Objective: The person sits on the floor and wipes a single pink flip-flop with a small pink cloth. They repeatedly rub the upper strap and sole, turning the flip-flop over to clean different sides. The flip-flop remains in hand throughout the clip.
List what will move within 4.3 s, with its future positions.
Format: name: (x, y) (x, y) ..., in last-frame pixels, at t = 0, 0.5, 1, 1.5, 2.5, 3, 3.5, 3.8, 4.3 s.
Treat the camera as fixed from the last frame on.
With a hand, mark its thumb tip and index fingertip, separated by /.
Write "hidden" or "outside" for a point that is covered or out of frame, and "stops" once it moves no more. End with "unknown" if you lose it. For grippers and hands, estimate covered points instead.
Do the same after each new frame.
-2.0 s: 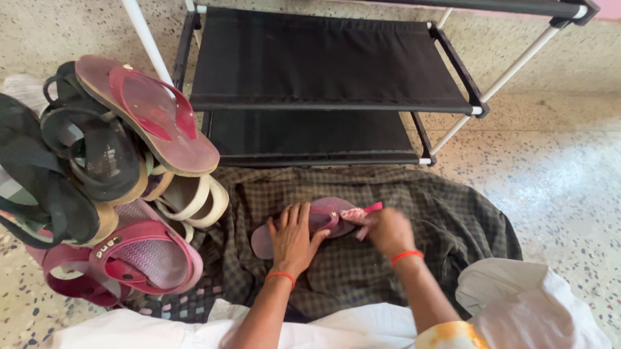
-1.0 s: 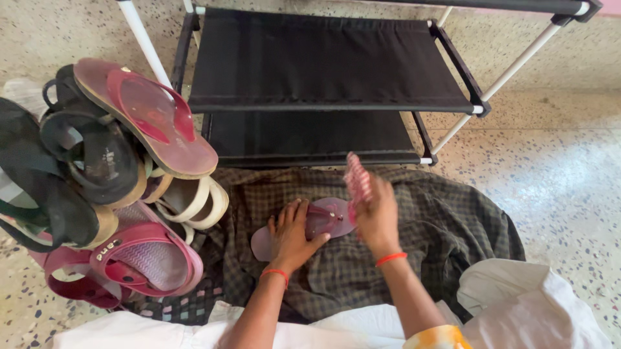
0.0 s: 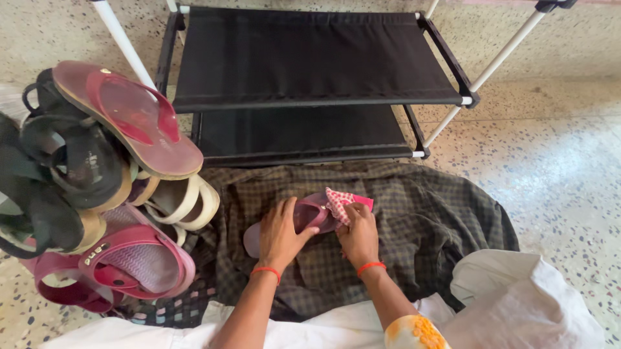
small pink checkered cloth: (344, 206) (308, 238) (334, 194) (338, 213) (303, 207) (340, 196) (339, 199) (321, 203) (353, 182)
left hand: (316, 229)/(294, 197) (306, 216)/(294, 198) (320, 235)/(291, 192) (312, 248)/(284, 200) (309, 246)/(285, 206) (311, 246)/(287, 201) (310, 245)/(302, 213) (312, 244)/(301, 206) (318, 223)/(293, 197)
right hand: (346, 228)/(343, 210) (322, 258)/(300, 247) (343, 214)/(343, 188) (335, 242)/(325, 220) (315, 230)/(300, 209) (356, 209)/(348, 195) (355, 210)/(344, 203) (335, 218)/(319, 209) (370, 198)/(364, 183)

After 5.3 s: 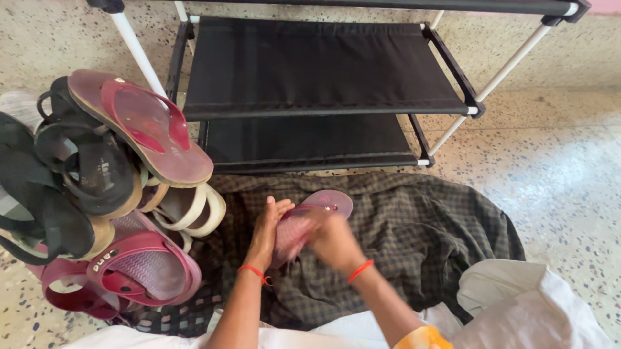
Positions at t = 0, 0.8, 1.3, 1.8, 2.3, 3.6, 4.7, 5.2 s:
pink flip-flop: (308, 227) (307, 224) (304, 226) (305, 223) (304, 224) (306, 227) (304, 228) (320, 194)
small pink checkered cloth: (293, 236) (338, 194) (322, 244) (328, 208) (345, 196) (307, 206) (339, 203) (311, 186)
left hand: (269, 199)/(290, 202) (276, 200)/(286, 215) (304, 202)/(318, 212) (302, 196)/(328, 206) (300, 200)/(321, 206) (290, 202)/(323, 201) (273, 205)/(306, 205) (289, 201)/(317, 187)
right hand: (311, 239)/(299, 230) (358, 204)/(352, 190) (330, 237)/(318, 229) (332, 233)/(325, 208) (349, 210)/(349, 190) (311, 224)/(300, 202) (360, 215)/(347, 202) (316, 212)/(308, 191)

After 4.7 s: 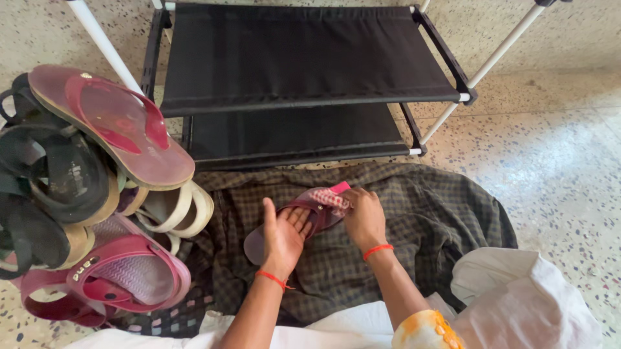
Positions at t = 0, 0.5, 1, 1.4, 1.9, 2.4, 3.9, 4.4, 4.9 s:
pink flip-flop: (296, 224) (311, 190) (298, 202) (299, 201) (297, 208) (297, 208) (332, 205) (316, 204) (318, 204)
small pink checkered cloth: (332, 198) (302, 183) (348, 171) (343, 192) (323, 196) (323, 177) (354, 184) (320, 186) (336, 165)
left hand: (263, 201)/(298, 201) (280, 198)/(308, 182) (291, 200)/(319, 190) (310, 212)/(329, 204) (310, 210)/(328, 206) (315, 210)/(327, 207) (318, 200)/(308, 192) (310, 195)/(305, 189) (316, 199)/(309, 189)
right hand: (353, 210)/(340, 197) (307, 209)/(299, 188) (369, 199)/(358, 172) (356, 207)/(351, 187) (341, 213)/(328, 188) (339, 197)/(331, 176) (371, 199)/(364, 176) (341, 209)/(330, 175) (353, 193)/(351, 153)

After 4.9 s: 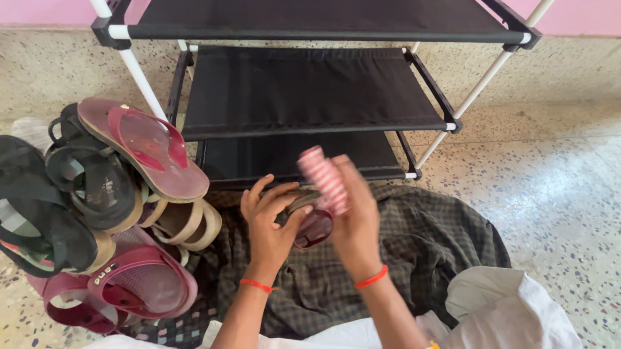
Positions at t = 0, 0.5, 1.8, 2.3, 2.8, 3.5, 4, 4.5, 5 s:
pink flip-flop: (310, 215) (309, 214) (301, 212) (295, 213) (295, 212) (297, 215) (309, 213) (300, 212) (291, 209)
small pink checkered cloth: (324, 179) (337, 215) (327, 215) (302, 190) (315, 192) (289, 199) (352, 189) (315, 189) (338, 181)
left hand: (308, 211)/(302, 201) (303, 205)/(294, 199) (294, 201)/(286, 195) (294, 203)/(285, 195) (287, 201)/(277, 199) (296, 208)/(295, 195) (307, 209)/(298, 204) (298, 207)/(290, 200) (283, 203)/(274, 183)
right hand: (341, 205)/(337, 169) (345, 223)/(340, 208) (331, 238)/(324, 220) (323, 225)/(316, 183) (328, 219)/(328, 196) (311, 209)/(296, 186) (360, 202)/(355, 186) (325, 209)/(319, 188) (352, 206)/(362, 165)

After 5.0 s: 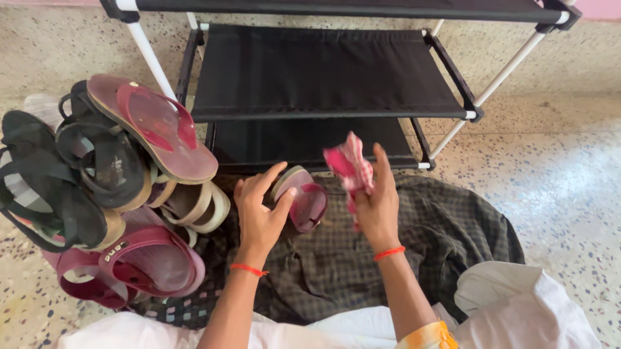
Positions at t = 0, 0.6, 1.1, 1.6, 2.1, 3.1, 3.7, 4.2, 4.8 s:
pink flip-flop: (302, 197) (300, 199) (304, 200) (306, 201) (305, 199) (312, 203) (312, 203) (323, 198) (314, 202)
small pink checkered cloth: (351, 170) (343, 192) (335, 222) (334, 200) (329, 200) (329, 184) (311, 184) (341, 186) (336, 167)
left hand: (293, 191)/(284, 169) (291, 183)/(282, 173) (291, 187)/(287, 176) (300, 192)/(295, 182) (298, 188)/(293, 182) (294, 201)/(312, 169) (312, 196)/(313, 177) (335, 203)/(331, 186) (310, 194)/(307, 182)
right hand: (364, 196)/(377, 154) (356, 209)/(347, 183) (336, 232)/(331, 218) (339, 217)/(334, 201) (338, 218)/(337, 193) (337, 206)/(329, 174) (334, 211)/(314, 174) (357, 212)/(352, 175) (353, 194)/(350, 166)

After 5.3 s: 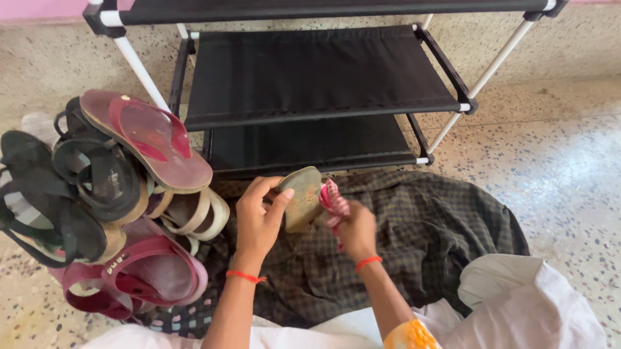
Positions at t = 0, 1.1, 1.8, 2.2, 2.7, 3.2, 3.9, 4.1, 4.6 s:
pink flip-flop: (301, 198) (289, 214) (294, 218) (297, 211) (298, 210) (294, 213) (291, 214) (295, 212) (297, 220)
small pink checkered cloth: (334, 205) (302, 194) (326, 197) (266, 214) (271, 216) (271, 219) (310, 211) (350, 195) (370, 198)
left hand: (292, 191)/(289, 183) (293, 198)/(287, 190) (282, 207)/(276, 203) (266, 199)/(272, 195) (267, 196)/(270, 193) (264, 202)/(265, 200) (254, 210)/(258, 209) (255, 210)/(261, 209) (273, 221)/(260, 209)
right hand: (341, 218)/(335, 205) (311, 222)/(303, 196) (342, 217)/(335, 195) (290, 242)/(268, 221) (296, 226)/(291, 212) (301, 227)/(298, 210) (328, 230)/(320, 204) (350, 209)/(351, 192) (374, 218)/(376, 201)

